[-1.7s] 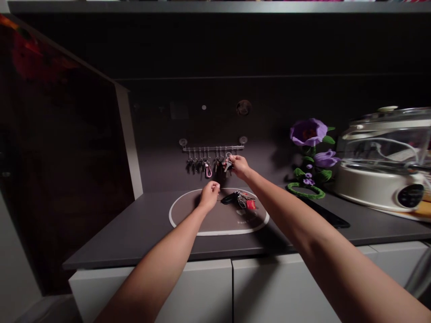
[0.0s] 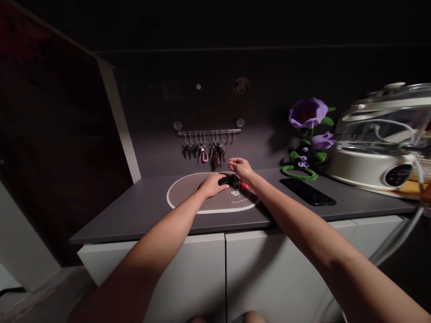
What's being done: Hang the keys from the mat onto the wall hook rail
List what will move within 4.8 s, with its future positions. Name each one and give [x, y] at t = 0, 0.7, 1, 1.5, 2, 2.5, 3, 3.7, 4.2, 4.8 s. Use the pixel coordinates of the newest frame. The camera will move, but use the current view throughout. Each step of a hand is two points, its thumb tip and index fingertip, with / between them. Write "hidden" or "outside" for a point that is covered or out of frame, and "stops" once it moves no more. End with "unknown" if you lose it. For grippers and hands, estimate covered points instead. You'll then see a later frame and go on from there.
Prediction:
keys with black and green fob: [230, 181] [230, 180] [227, 176] [220, 172] [216, 170] [218, 170] [224, 171] [228, 163] [228, 150] [227, 151]
left hand: [228, 185]/[228, 178] [221, 176]/[224, 177] [217, 170]/[220, 173] [209, 164]/[212, 166] [206, 164]/[211, 162] [206, 164]/[210, 164] [213, 166]/[217, 167] [220, 169]/[220, 165] stops
right hand: [228, 163]/[230, 161] [230, 166]/[232, 165] [229, 166]/[231, 165] [228, 166]/[229, 165] [224, 168]/[225, 168] [228, 163]/[228, 164] [231, 160]/[232, 162] [233, 150]/[234, 154] [231, 137]/[232, 142] [232, 139]/[232, 141]

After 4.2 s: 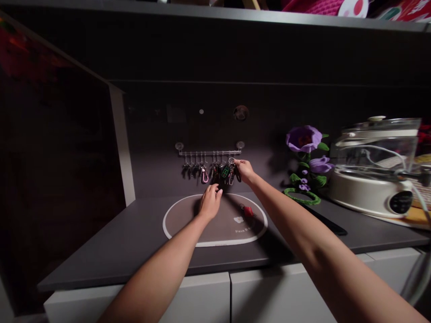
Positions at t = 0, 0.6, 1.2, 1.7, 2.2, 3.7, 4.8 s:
key with red tag: [248, 211] [248, 211] [248, 211] [248, 211] [248, 211] [244, 209] [243, 185]
left hand: [219, 190]/[219, 185] [220, 191]/[220, 187] [219, 191]/[219, 187] [220, 192]/[219, 187] [224, 197]/[225, 191] [227, 204]/[229, 201] [225, 201]/[228, 203]
right hand: [232, 159]/[232, 163] [232, 160]/[232, 162] [231, 159]/[232, 162] [231, 162]/[231, 165] [234, 168]/[234, 165] [239, 202]/[242, 204] [242, 179]/[244, 182]

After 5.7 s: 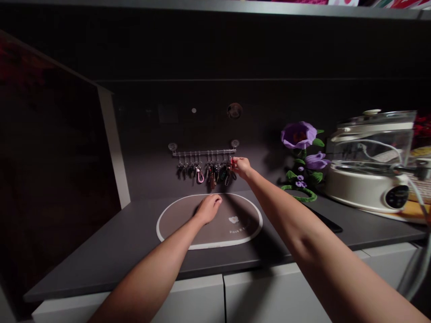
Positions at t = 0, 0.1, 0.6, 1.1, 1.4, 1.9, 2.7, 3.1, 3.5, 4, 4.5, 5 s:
keys with black and green fob: [225, 176] [225, 176] [225, 176] [225, 176] [225, 176] [225, 176] [225, 176] [218, 171] [217, 171] [217, 169] [216, 155] [213, 174]
key with red tag: [233, 164] [233, 164] [234, 167] [230, 169] [230, 169] [230, 169] [230, 169] [227, 168] [226, 170] hidden hidden hidden
small silver keys: [178, 170] [178, 170] [178, 170] [178, 170] [178, 170] [178, 170] [178, 170] [186, 168] [187, 169] hidden hidden hidden
keys with brown leather fob: [211, 179] [211, 179] [211, 179] [211, 179] [211, 179] [211, 179] [211, 179] [211, 179] [208, 176] [208, 178] [210, 159] [208, 184]
left hand: [220, 200]/[222, 204] [220, 200]/[222, 204] [219, 200]/[222, 203] [217, 194]/[206, 172] [206, 212]/[188, 177] [199, 230]/[183, 192] [186, 165]/[184, 166] [189, 159]/[194, 163] stops
right hand: [233, 162]/[233, 160] [233, 162]/[232, 160] [232, 165]/[233, 165] [229, 174]/[236, 160] [221, 206]/[232, 176] [222, 221]/[228, 187] [228, 163]/[228, 165] [225, 159]/[220, 166] [223, 158]/[214, 166] [222, 158]/[216, 162] [221, 149]/[216, 150] [217, 165]/[213, 171]

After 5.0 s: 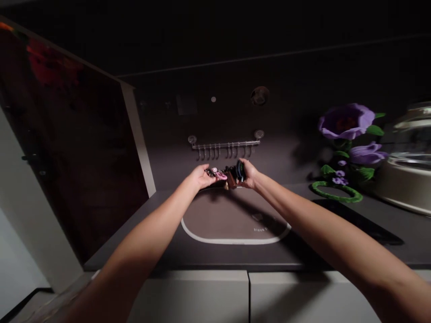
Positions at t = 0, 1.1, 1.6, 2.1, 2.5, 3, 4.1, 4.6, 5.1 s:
keys with black and green fob: [239, 171] [241, 210] stops
small silver keys: hidden [198, 206] [198, 206] [198, 206] [198, 206] [198, 206] [198, 206] [199, 197] [198, 193]
black-headed keys: [209, 172] [202, 203] stops
keys with pink loop: [220, 175] [216, 208] stops
keys with brown leather fob: [230, 179] [228, 210] stops
left hand: [209, 165]/[215, 165] [206, 200]/[202, 193] [211, 192]/[205, 195] [196, 189]/[195, 212] [196, 187]/[195, 210] [201, 181]/[199, 185] [199, 200]/[202, 201] [199, 193]/[200, 192] [199, 189]/[198, 187]
right hand: [239, 159]/[235, 166] [257, 189]/[261, 196] [251, 195]/[253, 199] [257, 185]/[263, 212] [254, 184]/[260, 209] [211, 176]/[212, 181] [210, 193]/[207, 193] [206, 195]/[204, 194] [200, 190]/[201, 191]

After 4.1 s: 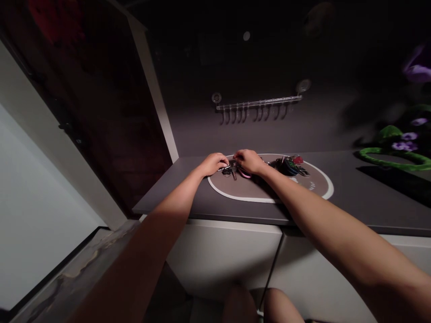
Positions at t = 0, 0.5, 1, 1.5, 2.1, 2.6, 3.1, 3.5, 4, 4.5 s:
small silver keys: [226, 168] [228, 161] [228, 157] [227, 151] [224, 124] [223, 122] [224, 126] stops
left hand: [227, 165]/[229, 166] [227, 158]/[228, 157] [229, 152]/[226, 152] [225, 145]/[225, 148] [218, 148]/[220, 154] [218, 149]/[220, 154] [217, 150]/[220, 154] [218, 151]/[221, 154] [225, 158]/[227, 159] [226, 164]/[227, 165]
right hand: [238, 159]/[233, 159] [234, 160]/[231, 159] [229, 154]/[230, 155] [229, 149]/[230, 150] [227, 117]/[229, 118] [227, 118]/[228, 116] [226, 125]/[227, 122] [229, 127]/[229, 125] [229, 144]/[228, 144] [234, 160]/[233, 160]

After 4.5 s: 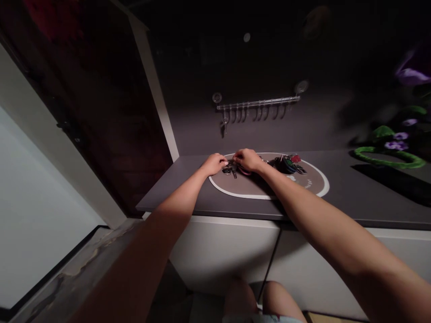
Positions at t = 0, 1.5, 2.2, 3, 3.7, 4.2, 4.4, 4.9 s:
black-headed keys: [229, 165] [228, 154] [227, 151] [228, 151] [232, 139] [230, 123] stops
left hand: [226, 163]/[227, 163] [228, 148]/[229, 153] [227, 147]/[227, 151] [226, 149]/[225, 153] [225, 154]/[228, 157] stops
right hand: [234, 159]/[233, 159] [228, 156]/[231, 153] [231, 152]/[229, 152] [233, 148]/[231, 150] [233, 132]/[236, 136] [236, 116]/[235, 117] [235, 114]/[235, 115] [234, 119]/[234, 119]

